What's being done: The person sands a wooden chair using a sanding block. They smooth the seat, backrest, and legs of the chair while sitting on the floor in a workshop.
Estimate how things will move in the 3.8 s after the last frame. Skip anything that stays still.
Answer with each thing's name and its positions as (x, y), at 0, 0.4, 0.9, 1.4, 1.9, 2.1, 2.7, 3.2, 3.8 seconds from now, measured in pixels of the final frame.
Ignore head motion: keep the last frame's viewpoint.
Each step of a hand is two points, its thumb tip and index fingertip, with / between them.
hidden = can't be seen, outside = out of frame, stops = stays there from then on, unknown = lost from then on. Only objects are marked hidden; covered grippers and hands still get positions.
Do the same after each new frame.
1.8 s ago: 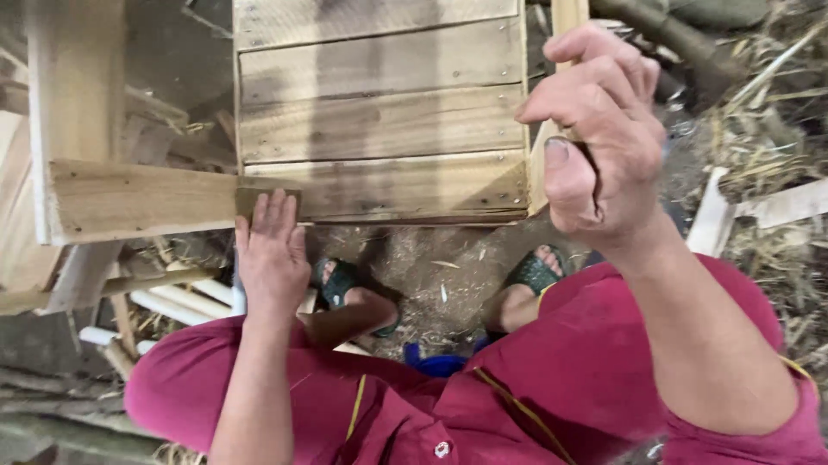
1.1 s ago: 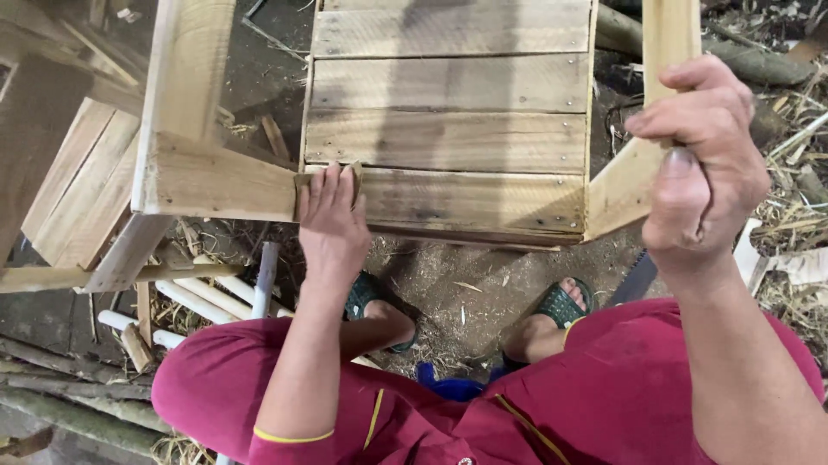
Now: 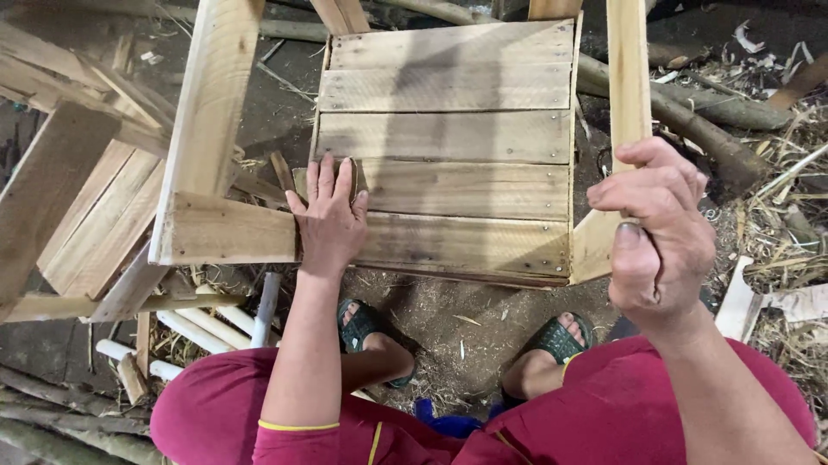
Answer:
sanding block: (329, 180) (328, 182) (328, 181) (325, 185) (468, 195) (502, 196) (423, 144) (402, 62) (528, 57)
wooden armchair with slatted seat: (444, 158) (438, 161) (434, 162) (439, 167) (431, 169) (426, 179) (437, 190) (451, 165) (412, 176)
left hand: (365, 196)/(346, 161) (365, 194)/(346, 161) (359, 195)/(345, 162) (359, 198)/(346, 166) (521, 249)/(507, 194) (542, 243)/(543, 195) (445, 153)/(444, 135) (413, 89)/(426, 54) (561, 90)/(563, 53)
right hand: (621, 230)/(596, 207) (618, 229)/(594, 208) (620, 232)/(597, 211) (623, 231)/(590, 215) (625, 233)/(597, 209) (626, 232)/(596, 208) (620, 253)/(591, 234) (626, 248)/(598, 231) (618, 258)/(590, 234)

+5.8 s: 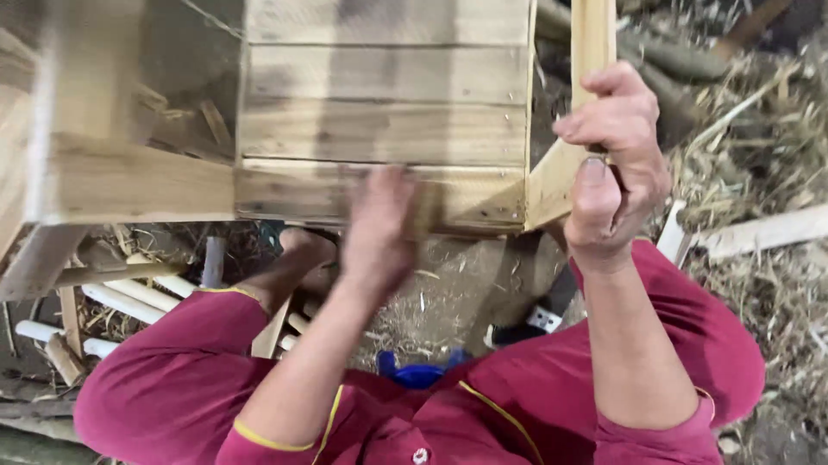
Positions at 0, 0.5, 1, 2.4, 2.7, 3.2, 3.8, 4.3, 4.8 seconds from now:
sanding block: (404, 204) (459, 225) (286, 211) (191, 188) (219, 192) hidden hidden (227, 233) (178, 244)
wooden armchair with slatted seat: (386, 101) (441, 82) (385, 101) (388, 111) (389, 110) (391, 107) (391, 108) (374, 116) (385, 119)
left hand: (404, 200)/(407, 182) (450, 258)/(490, 225) (323, 218)/(302, 195) (182, 197)/(185, 168) (219, 206)/(231, 196) (193, 213)/(205, 184) (229, 213)/(246, 197) (217, 227)/(228, 212) (162, 254)/(177, 255)
right hand: (584, 162)/(567, 139) (590, 151)/(567, 140) (578, 168)/(563, 150) (618, 170)/(598, 142) (623, 161)/(602, 140) (633, 156)/(610, 122) (603, 146)/(600, 133) (606, 177)/(591, 151) (624, 183)/(607, 159)

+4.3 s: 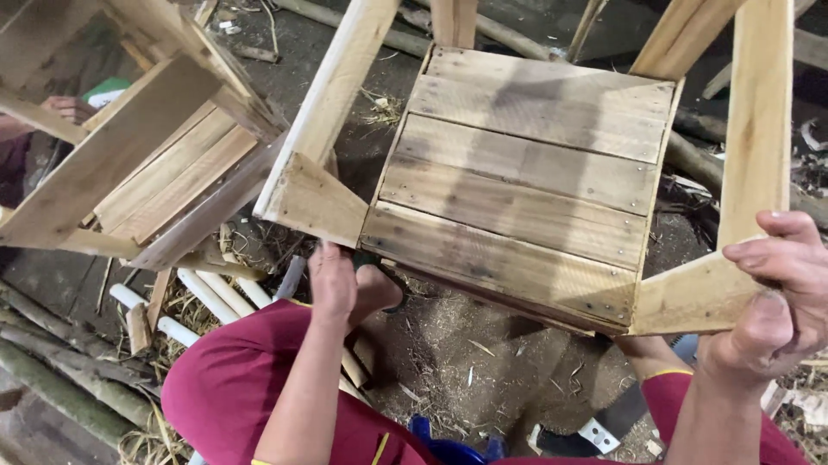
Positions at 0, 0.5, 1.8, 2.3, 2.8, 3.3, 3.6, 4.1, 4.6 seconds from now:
sanding block: (331, 248) (302, 251) (269, 147) outside outside outside outside (532, 54) outside
wooden armchair with slatted seat: (520, 183) (533, 190) (585, 206) (614, 215) (628, 201) (606, 208) (550, 213) (555, 211) (544, 210)
left hand: (328, 241)/(335, 228) (288, 256)/(299, 260) (274, 169)/(285, 126) outside outside outside outside (535, 75)/(565, 54) outside
right hand: (765, 298)/(748, 269) (784, 309)/(765, 280) (750, 307)/(735, 280) (733, 298)/(720, 283) (733, 301)/(730, 280) (718, 302)/(703, 281) (687, 306)/(679, 288) (706, 309)/(690, 289) (695, 312)/(687, 289)

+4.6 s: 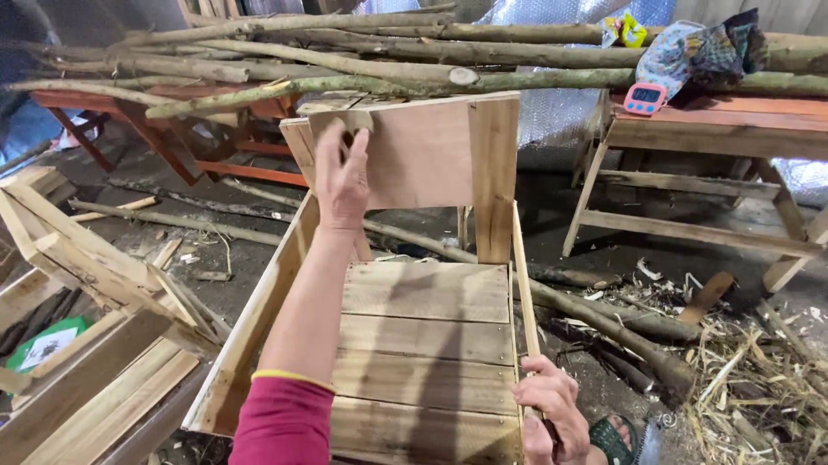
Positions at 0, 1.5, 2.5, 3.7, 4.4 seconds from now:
sanding block: (342, 128) (446, 172) (402, 226) (484, 269) (415, 278)
wooden armchair with slatted seat: (411, 355) (415, 354) (420, 351) (429, 339) (412, 352)
left hand: (360, 153)/(366, 132) (441, 186)/(424, 151) (402, 223)/(388, 207) (484, 287)/(500, 269) (411, 291)/(416, 278)

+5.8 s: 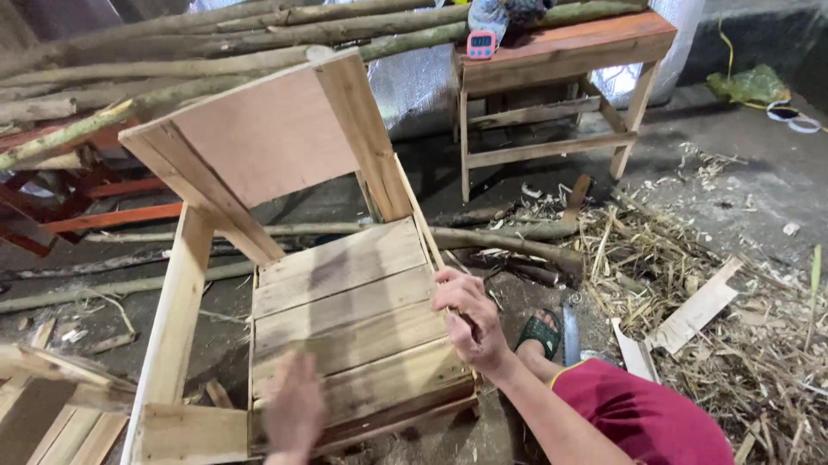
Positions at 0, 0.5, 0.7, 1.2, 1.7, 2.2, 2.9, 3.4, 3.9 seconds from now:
sanding block: (292, 364) (438, 355) (395, 379) (382, 388) (369, 370) (317, 357) (287, 330) (344, 330) (281, 344)
wooden armchair with slatted seat: (352, 323) (327, 330) (319, 325) (313, 329) (336, 309) (360, 300) (364, 285) (347, 300) (326, 315)
left hand: (321, 369)/(305, 353) (457, 388)/(457, 356) (403, 392)/(406, 366) (398, 403)/(402, 379) (361, 393)/(378, 368) (336, 366)/(340, 349) (310, 340)/(308, 315) (356, 355)/(369, 321) (308, 344)/(303, 325)
right hand: (447, 319)/(434, 313) (450, 314)/(434, 305) (456, 309)/(442, 299) (439, 317)/(432, 303) (442, 305)/(435, 299) (450, 302)/(442, 301) (449, 299)/(442, 298) (450, 305)/(446, 303) (446, 312)/(443, 307)

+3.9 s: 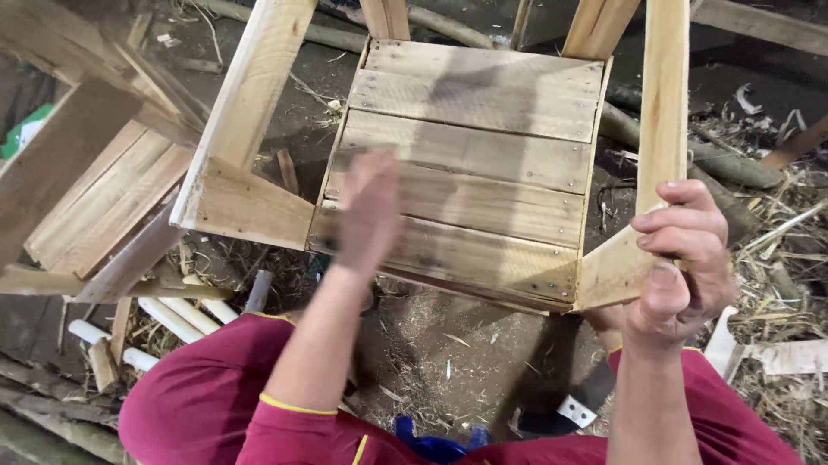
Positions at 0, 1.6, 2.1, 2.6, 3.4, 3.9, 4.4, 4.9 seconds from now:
sanding block: (369, 168) (434, 291) (494, 307) (318, 279) (372, 282) (532, 323) (513, 320) (340, 264)
wooden armchair with slatted seat: (459, 174) (432, 179) (429, 172) (445, 170) (448, 175) (464, 180) (484, 175) (470, 172)
left hand: (400, 184)/(399, 157) (431, 330)/(443, 307) (477, 336)/(498, 322) (322, 272)/(322, 275) (380, 269)/(375, 282) (532, 320)/(520, 333) (517, 331)/(519, 314) (345, 277)/(349, 250)
right hand: (659, 269)/(643, 250) (656, 255)/(633, 241) (658, 254)/(639, 235) (676, 270)/(670, 219) (653, 269)/(636, 258) (646, 271)/(638, 257) (656, 263)/(639, 247) (655, 270)/(637, 254)

